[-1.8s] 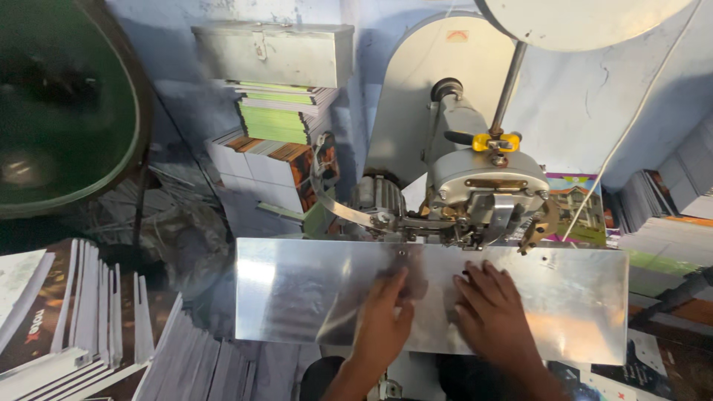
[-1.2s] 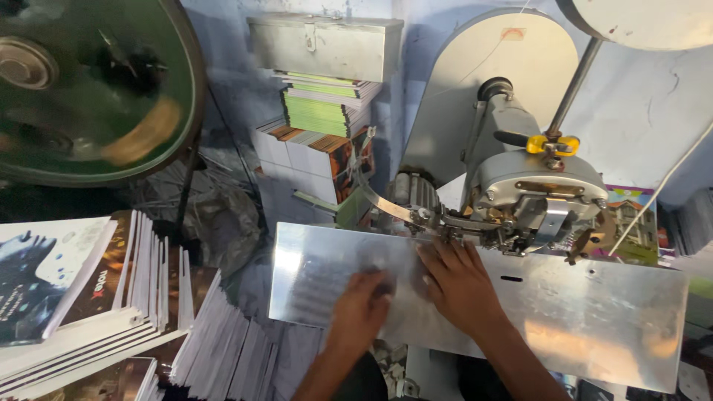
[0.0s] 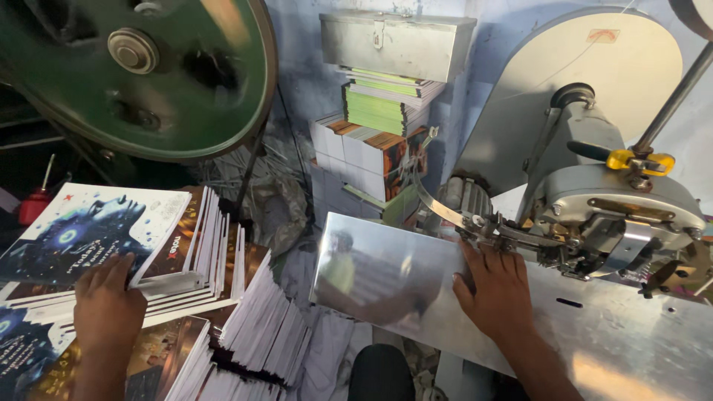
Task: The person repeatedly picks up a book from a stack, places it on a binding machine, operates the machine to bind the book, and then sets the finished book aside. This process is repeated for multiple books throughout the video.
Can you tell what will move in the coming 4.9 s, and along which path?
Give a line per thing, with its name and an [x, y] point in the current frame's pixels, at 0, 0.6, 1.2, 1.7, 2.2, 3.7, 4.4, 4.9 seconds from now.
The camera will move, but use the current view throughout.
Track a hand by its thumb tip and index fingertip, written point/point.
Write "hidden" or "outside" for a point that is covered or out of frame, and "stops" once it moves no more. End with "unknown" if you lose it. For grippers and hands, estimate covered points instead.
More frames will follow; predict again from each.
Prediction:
blue notebook with a face on the cover: [95, 234] [125, 258] [194, 264] [220, 263] [320, 270] [382, 272] [344, 268] [329, 265]
left hand: [129, 289]/[128, 255] [203, 287]/[200, 262] [272, 300]/[272, 273] [312, 314]/[301, 284] [304, 242]/[294, 203] [303, 237]/[305, 237] [281, 299]/[284, 273] [252, 289]/[259, 267]
right hand: [456, 278]/[466, 240] [453, 280]/[466, 241] [330, 258]/[323, 267] [302, 268]/[296, 265] [388, 287]/[377, 273] [446, 301]/[435, 286] [424, 298]/[431, 260] [413, 335]/[403, 316]

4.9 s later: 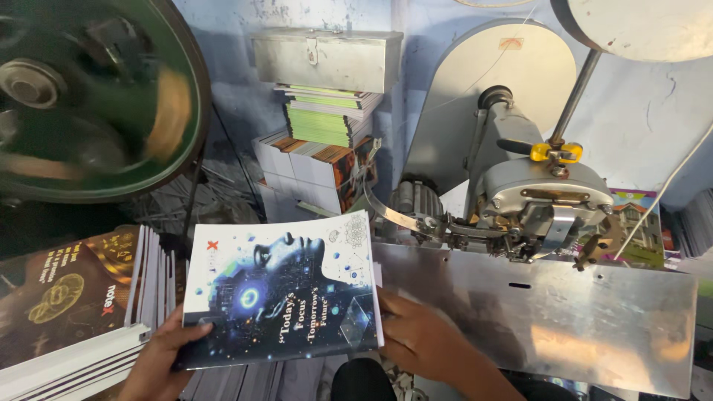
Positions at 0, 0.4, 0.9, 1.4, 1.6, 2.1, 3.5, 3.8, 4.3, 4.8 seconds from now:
blue notebook with a face on the cover: [281, 292] [272, 274] [302, 278] [333, 288] [343, 292] [372, 298] [456, 305] [466, 308] [471, 308] [507, 313]
left hand: [207, 327]/[213, 301] [143, 277]/[184, 283] [220, 248]/[223, 247] [271, 246]/[275, 248] [285, 247]/[281, 251] [314, 250]/[304, 257] [391, 260]/[377, 265] [400, 261]/[385, 269] [404, 261]/[390, 267] [439, 267]/[424, 271]
right hand: [380, 344]/[368, 327] [348, 316]/[337, 307] [370, 270]/[360, 269] [394, 259]/[404, 286] [404, 259]/[421, 291] [436, 265]/[453, 295] [526, 282]/[536, 252] [537, 283]/[544, 253] [542, 284]/[550, 256] [522, 285]/[534, 255]

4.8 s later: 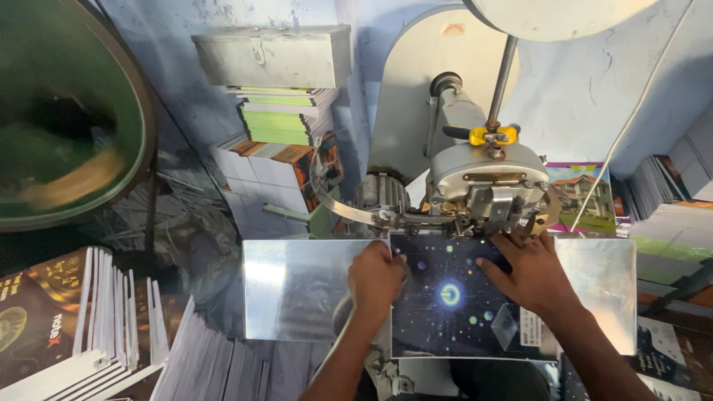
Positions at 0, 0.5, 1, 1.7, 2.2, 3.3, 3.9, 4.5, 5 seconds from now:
blue notebook with a face on the cover: [471, 295] [488, 296] [492, 298] [522, 299] [540, 300] [567, 300] [622, 301] [695, 275] outside
left hand: [403, 257]/[389, 263] [419, 259]/[403, 263] [422, 259]/[406, 264] [453, 265]/[430, 261] [469, 265]/[447, 268] [479, 277]/[462, 275] [558, 317]/[537, 304] [697, 311]/[630, 260] [696, 270]/[693, 257]
right hand: [484, 266]/[493, 236] [494, 267]/[508, 233] [496, 268]/[509, 234] [489, 253]/[491, 239] [504, 253]/[511, 238] [552, 282]/[551, 228] [607, 274]/[612, 240] outside [662, 307]/[686, 261]

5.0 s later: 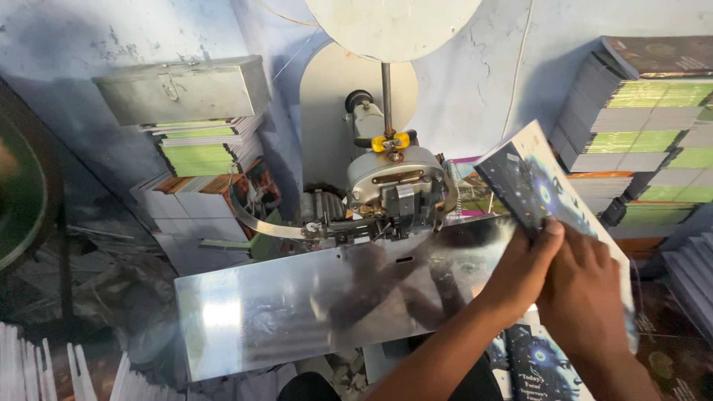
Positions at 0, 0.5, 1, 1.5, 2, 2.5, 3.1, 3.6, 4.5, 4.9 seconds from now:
blue notebook with a face on the cover: [551, 223] [535, 214] [554, 205] [623, 229] [594, 265] [556, 313] [539, 347] hidden hidden hidden
left hand: [554, 229]/[559, 219] [495, 209]/[500, 218] [497, 215]/[505, 215] [493, 239]/[486, 219] [477, 271]/[464, 246] [474, 276]/[462, 252] [474, 275]/[462, 250] [446, 275]/[444, 258] [322, 293]/[311, 271] [277, 304]/[266, 283]
right hand: [542, 264]/[551, 223] [570, 274]/[602, 249] [600, 294]/[605, 267] [663, 317]/[657, 307] [627, 321]/[630, 310] [558, 329]/[558, 326] [555, 278]/[563, 287] [468, 272]/[471, 250] [353, 295]/[345, 270] [305, 289]/[291, 258]

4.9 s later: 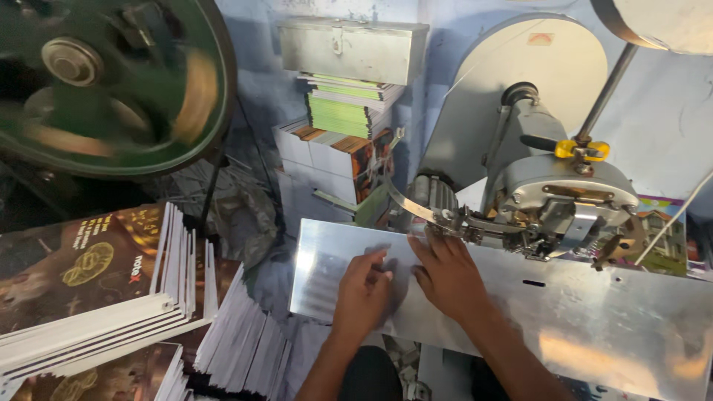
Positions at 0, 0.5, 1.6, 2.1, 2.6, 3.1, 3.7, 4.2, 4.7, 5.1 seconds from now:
brown notebook with a gold emblem: [72, 267] [72, 267] [91, 272] [102, 278] [105, 279] [107, 301] [238, 292] [302, 295] [352, 272] [377, 274]
left hand: [388, 275]/[383, 251] [312, 263]/[303, 241] [157, 310]/[153, 274] [148, 337]/[127, 309] [123, 309]/[123, 310] [107, 329]/[77, 319] [200, 305]/[200, 281] [273, 291]/[297, 257] [322, 256]/[336, 232] [356, 242]/[379, 207]
right hand: [416, 270]/[413, 236] [398, 262]/[410, 227] [397, 262]/[408, 228] [397, 261]/[408, 227] [397, 261]/[408, 227] [396, 262]/[407, 228] [399, 263]/[410, 227] [427, 278]/[415, 232] [420, 288]/[408, 275] [440, 287]/[431, 272]

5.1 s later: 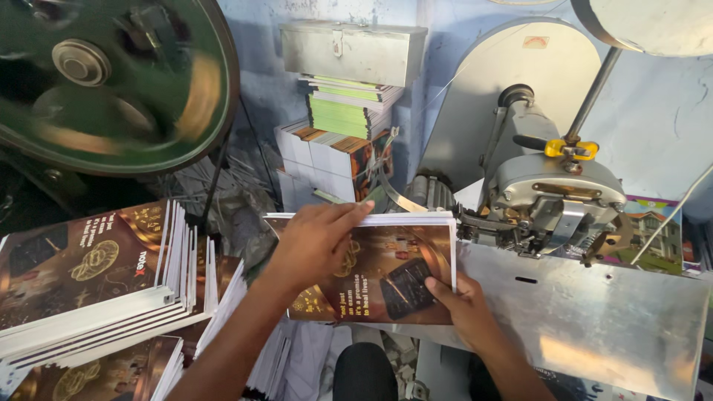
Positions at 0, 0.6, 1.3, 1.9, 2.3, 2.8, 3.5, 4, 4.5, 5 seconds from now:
brown notebook with a gold emblem: [368, 270] [372, 274] [361, 270] [314, 281] [286, 274] [290, 260] [331, 267] [358, 280] [384, 289] [412, 293]
left hand: [347, 238]/[369, 204] [345, 248]/[363, 229] [278, 277]/[284, 272] [258, 321]/[263, 296] [227, 320]/[231, 295] [208, 281]/[222, 267] [250, 218]/[267, 218] [302, 232]/[302, 234] [330, 236]/[322, 212] [355, 243]/[348, 218]
right hand: [431, 283]/[422, 269] [435, 288]/[426, 270] [428, 292]/[419, 277] [395, 301]/[402, 253] [385, 338]/[373, 302] [373, 326]/[363, 312] [404, 267]/[395, 267] [424, 255]/[432, 275] [455, 258]/[460, 277] [484, 265]/[489, 283]

